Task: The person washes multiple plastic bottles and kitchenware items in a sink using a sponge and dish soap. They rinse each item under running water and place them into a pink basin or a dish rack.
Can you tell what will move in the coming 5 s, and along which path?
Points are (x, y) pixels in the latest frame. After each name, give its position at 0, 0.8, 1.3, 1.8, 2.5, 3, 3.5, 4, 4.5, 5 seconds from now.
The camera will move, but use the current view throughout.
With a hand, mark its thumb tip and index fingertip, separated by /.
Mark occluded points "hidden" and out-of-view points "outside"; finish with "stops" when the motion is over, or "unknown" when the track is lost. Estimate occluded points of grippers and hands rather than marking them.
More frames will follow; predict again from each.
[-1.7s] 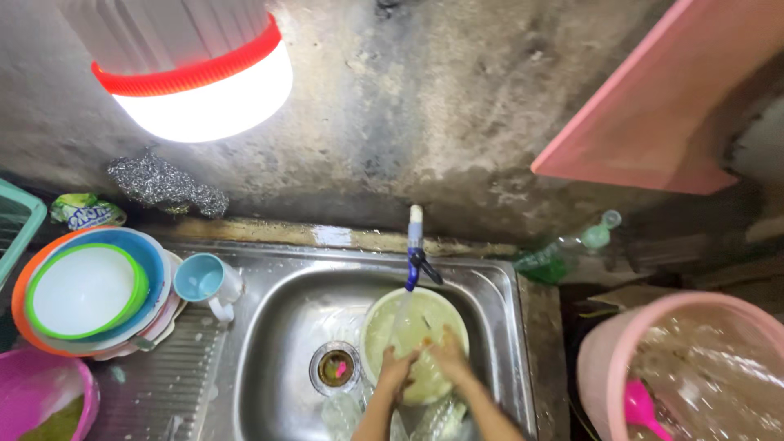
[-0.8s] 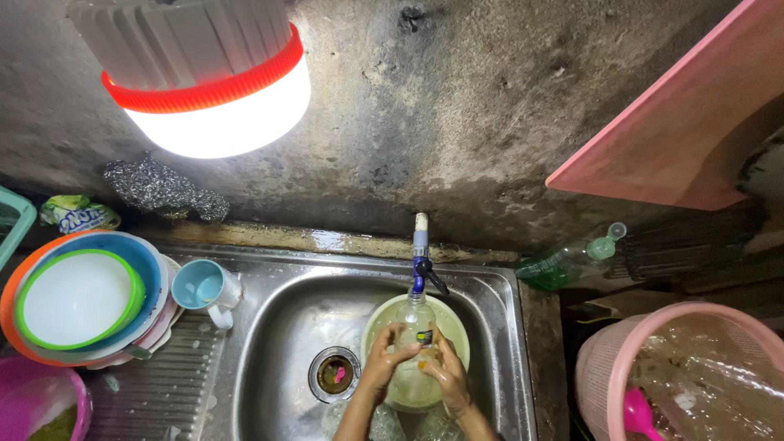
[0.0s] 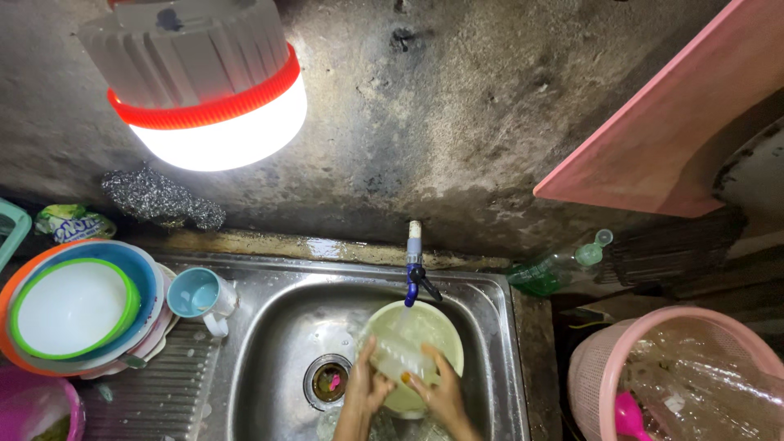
clear plastic bottle: (399, 358) (430, 359) (414, 347) (433, 355) (437, 357) (484, 363) (662, 374) hidden hidden hidden
clear plastic bottle: (381, 429) (381, 429) (381, 429) (381, 429) outside (415, 379) (459, 363) (448, 349) (404, 338) (410, 339)
left hand: (375, 340)/(388, 342) (415, 318)/(420, 317) (422, 333)/(402, 313) (403, 333)/(406, 340) (387, 436)/(355, 388) (395, 393)/(386, 346) (443, 387)/(420, 339) (448, 374)/(417, 338) (406, 376)/(380, 327) (426, 371)/(396, 328)
right hand: (407, 372)/(421, 341) (427, 403)/(456, 357) (403, 384)/(431, 345) (437, 372)/(454, 346) (438, 375)/(442, 343) (487, 383)/(501, 358) (659, 362)/(681, 358) (541, 348)/(561, 335) (406, 342)/(411, 309) (400, 343)/(427, 303)

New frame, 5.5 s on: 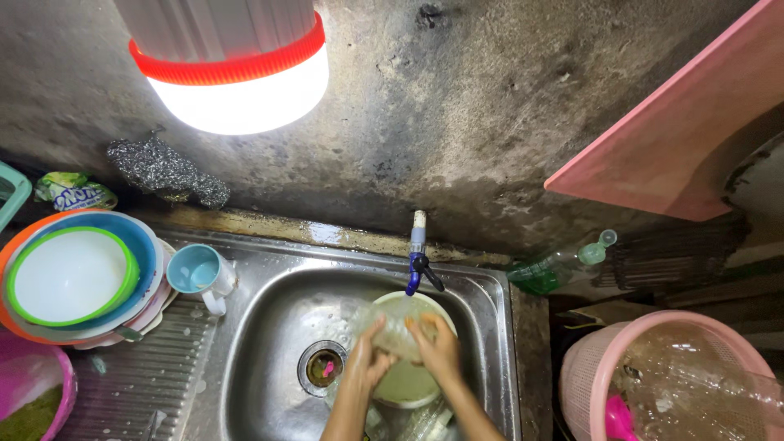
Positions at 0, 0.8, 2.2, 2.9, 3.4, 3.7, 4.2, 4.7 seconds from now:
clear plastic bottle: (397, 334) (410, 357) (444, 339) (640, 383) outside (746, 435) hidden hidden
left hand: (380, 320)/(384, 324) (411, 329)/(408, 307) (398, 319)/(397, 314) (427, 317)/(423, 305) outside outside/(630, 437) (497, 408)/(500, 389) (363, 411)/(312, 403)
right hand: (411, 330)/(420, 317) (414, 398)/(426, 347) (433, 327)/(464, 285) (529, 353)/(558, 336) outside (655, 421)/(683, 407) (591, 389)/(612, 375) (411, 352)/(415, 346)

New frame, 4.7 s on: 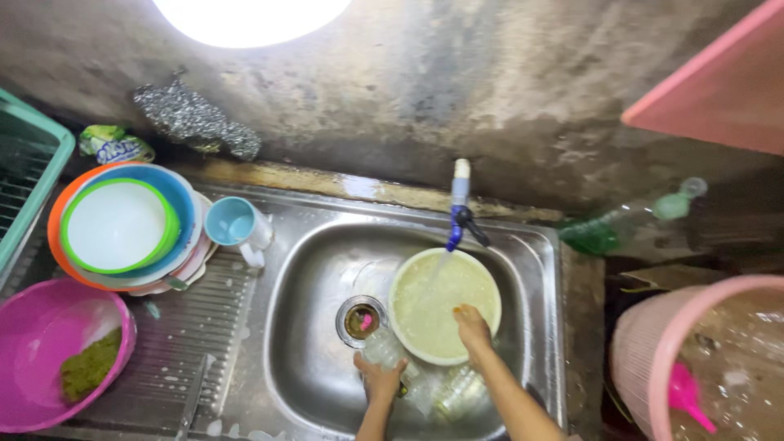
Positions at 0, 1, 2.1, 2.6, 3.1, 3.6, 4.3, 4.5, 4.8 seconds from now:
clear plastic bottle: (388, 356) (426, 318) (448, 296) (441, 290) (423, 263) (453, 291) stops
left hand: (406, 362)/(357, 351) (410, 348)/(404, 319) (460, 336)/(442, 300) (426, 278)/(450, 277) (413, 248)/(438, 259) (464, 321)/(441, 296) (465, 328)/(446, 278) (458, 319)/(434, 284) (471, 326)/(445, 283)
right hand: (455, 310)/(458, 304) (449, 282)/(455, 259) (446, 297)/(471, 258) (456, 310)/(468, 276) (450, 269)/(455, 254) (474, 327)/(486, 300) (455, 303)/(479, 269) stops

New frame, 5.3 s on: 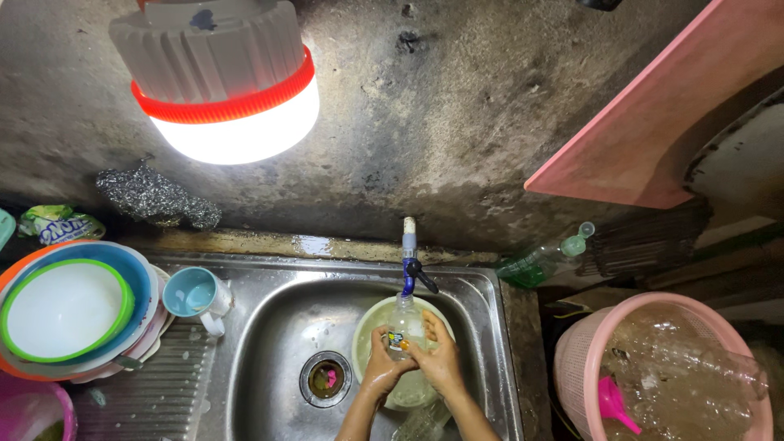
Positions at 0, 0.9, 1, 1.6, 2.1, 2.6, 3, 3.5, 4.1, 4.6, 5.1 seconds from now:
clear plastic bottle: (405, 331) (457, 336) (461, 337) (492, 352) (670, 414) (632, 404) outside (629, 378) hidden hidden hidden
clear plastic bottle: (421, 424) (421, 424) (421, 424) (421, 424) hidden hidden hidden hidden hidden (428, 429) outside
left hand: (421, 362)/(393, 328) (414, 333)/(442, 342) (406, 338)/(415, 345) (413, 344)/(421, 349) (538, 385)/(531, 370) (528, 386)/(519, 382) (504, 383)/(496, 367) (500, 385)/(494, 365) (517, 384)/(511, 365) (410, 435)/(412, 399) (330, 440)/(324, 424)
right hand: (410, 344)/(425, 311) (448, 344)/(472, 309) (451, 343)/(475, 307) (480, 360)/(507, 333) (670, 420)/(711, 418) (604, 400)/(632, 382) outside (662, 394)/(703, 389) (672, 405)/(714, 413) (449, 409)/(456, 383) (412, 362)/(410, 358)

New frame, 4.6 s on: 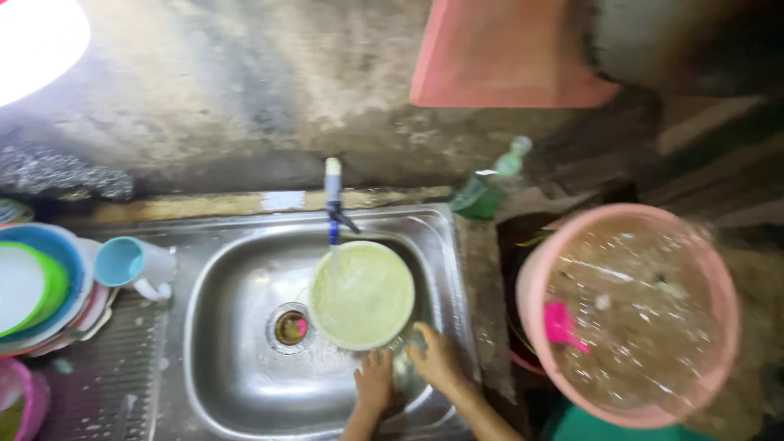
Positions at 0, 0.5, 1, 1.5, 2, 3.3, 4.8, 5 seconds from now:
clear plastic bottle: (402, 371) (304, 390) (321, 291) (349, 289) (348, 284) (360, 286) (350, 291) (350, 296)
left hand: (386, 379)/(386, 346) (301, 389)/(302, 375) (333, 315)/(310, 304) (367, 323)/(341, 289) (360, 312)/(348, 288) (349, 274)/(357, 271) (353, 293)/(350, 269) (350, 293)/(350, 268)
right hand: (410, 352)/(417, 327) (384, 311)/(385, 308) (346, 288)/(353, 274) (350, 289)/(354, 260) (364, 286)/(367, 257) (369, 280)/(376, 259) (382, 279)/(385, 254) (379, 248)/(380, 230)

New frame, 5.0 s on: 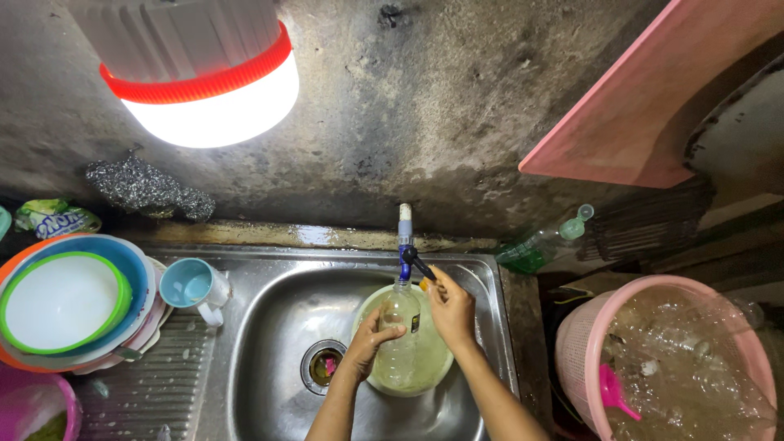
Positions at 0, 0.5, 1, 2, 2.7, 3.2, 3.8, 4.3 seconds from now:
clear plastic bottle: (399, 333) (390, 354) (412, 339) (608, 374) (673, 375) (667, 365) (680, 376) hidden
black tap handle: (421, 267) (423, 243) stops
left hand: (402, 330)/(397, 303) (379, 321)/(372, 315) (362, 320)/(379, 328) (465, 342)/(467, 325) (562, 384)/(553, 359) (540, 369)/(536, 353) (531, 360)/(514, 329) (537, 378)/(511, 343)
right hand: (433, 287)/(435, 269) (420, 296)/(420, 283) (411, 356)/(433, 292) (635, 397)/(650, 340) (674, 347)/(723, 320) (657, 361)/(719, 326) (674, 407)/(722, 358) (664, 419)/(724, 384)

